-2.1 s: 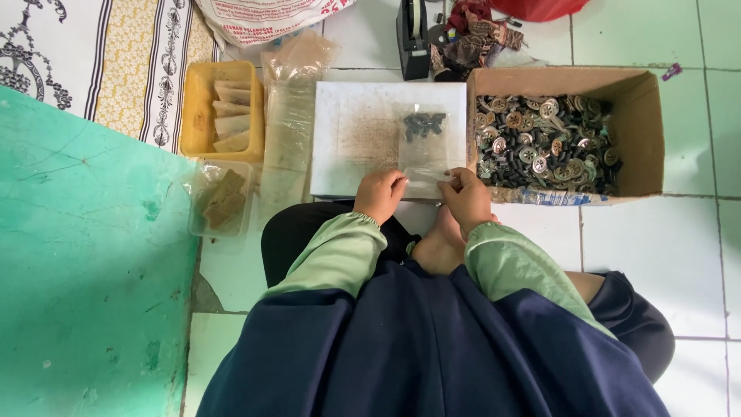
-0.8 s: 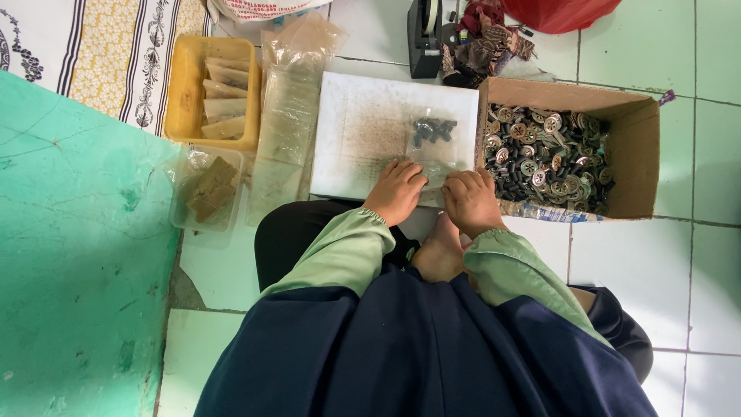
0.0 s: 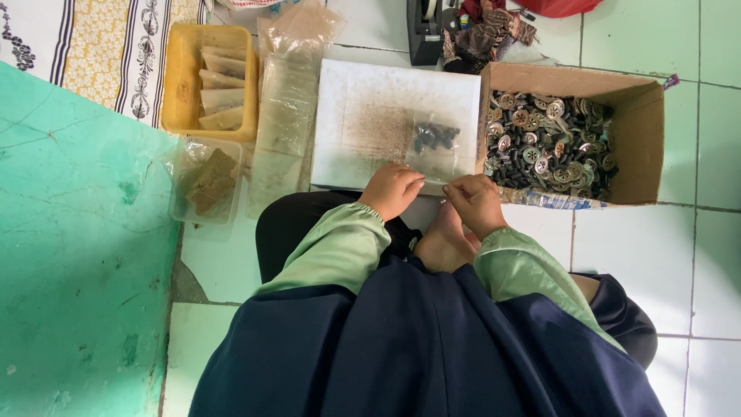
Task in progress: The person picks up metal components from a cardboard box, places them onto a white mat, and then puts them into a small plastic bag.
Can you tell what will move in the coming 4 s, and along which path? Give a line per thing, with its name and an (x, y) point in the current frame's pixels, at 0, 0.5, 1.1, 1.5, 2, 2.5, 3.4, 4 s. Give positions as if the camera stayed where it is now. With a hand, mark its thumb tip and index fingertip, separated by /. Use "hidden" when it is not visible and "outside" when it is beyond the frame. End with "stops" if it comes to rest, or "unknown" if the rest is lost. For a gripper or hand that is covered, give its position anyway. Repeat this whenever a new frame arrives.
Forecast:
small clear plastic bag of dark metal parts: (433, 149) (434, 150) (433, 149) (432, 153) (431, 153) (430, 151) (431, 153) (422, 128)
left hand: (421, 182)/(422, 178) (411, 174)/(414, 160) (421, 185)/(413, 185) (425, 185)/(424, 180) (415, 171)/(417, 165) (422, 185)/(427, 168) (417, 179)/(427, 172) (412, 152)/(417, 149)
right hand: (447, 190)/(448, 189) (443, 181)/(449, 175) (434, 186)/(440, 178) (443, 188)/(443, 181) (448, 169)/(452, 161) (447, 168)/(452, 164) (450, 153)/(457, 137) (448, 70)/(446, 65)

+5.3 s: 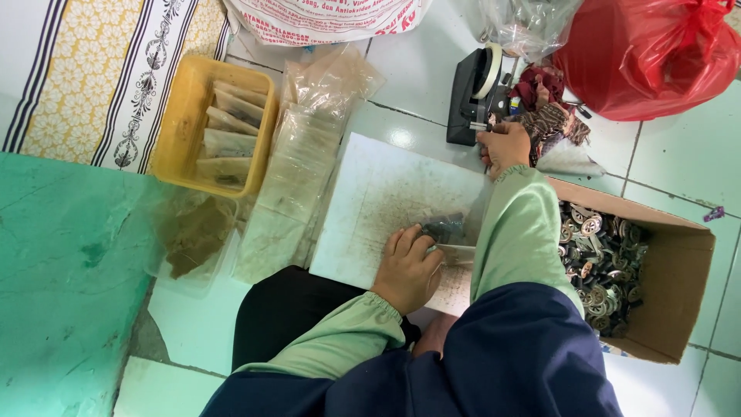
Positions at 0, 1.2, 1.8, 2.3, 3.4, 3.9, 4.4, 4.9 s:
strip of clear adhesive tape: (480, 125) (459, 251) (453, 249) (456, 244) (470, 244) (472, 245) (467, 245) (461, 246)
left hand: (436, 263)/(437, 259) (440, 259)/(440, 255) (437, 259)/(443, 255) (439, 258)/(447, 251) (444, 258)/(461, 241) (441, 256)/(457, 238) (443, 260)/(456, 240) (432, 239)/(418, 218)
right hand: (480, 137)/(491, 131) (479, 259)/(492, 256) (469, 252)/(479, 250) (465, 247)/(475, 246) (466, 243)/(487, 246) (477, 252)/(492, 250) (451, 270)/(465, 237) (490, 255)/(495, 236)

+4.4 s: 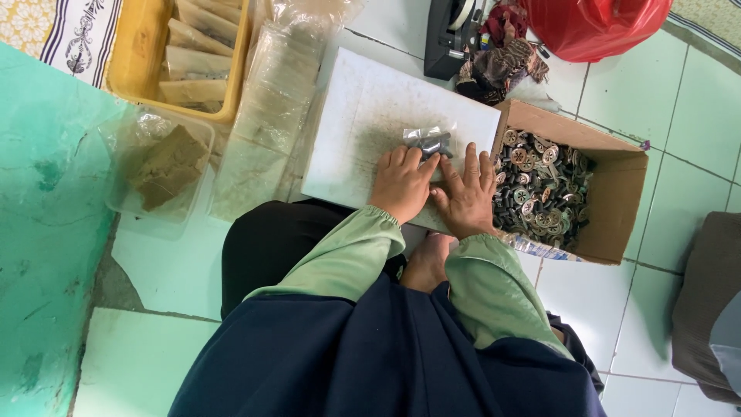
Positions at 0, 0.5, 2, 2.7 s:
small clear plastic bag of dark metal parts: (430, 151) (434, 155) (252, 116) (173, 77)
left hand: (424, 178)/(436, 157) (414, 156)/(401, 136) (241, 138)/(224, 134) (216, 125)/(194, 119)
right hand: (432, 190)/(443, 157) (466, 173)/(470, 157) (251, 119)/(261, 116) (185, 79)/(174, 63)

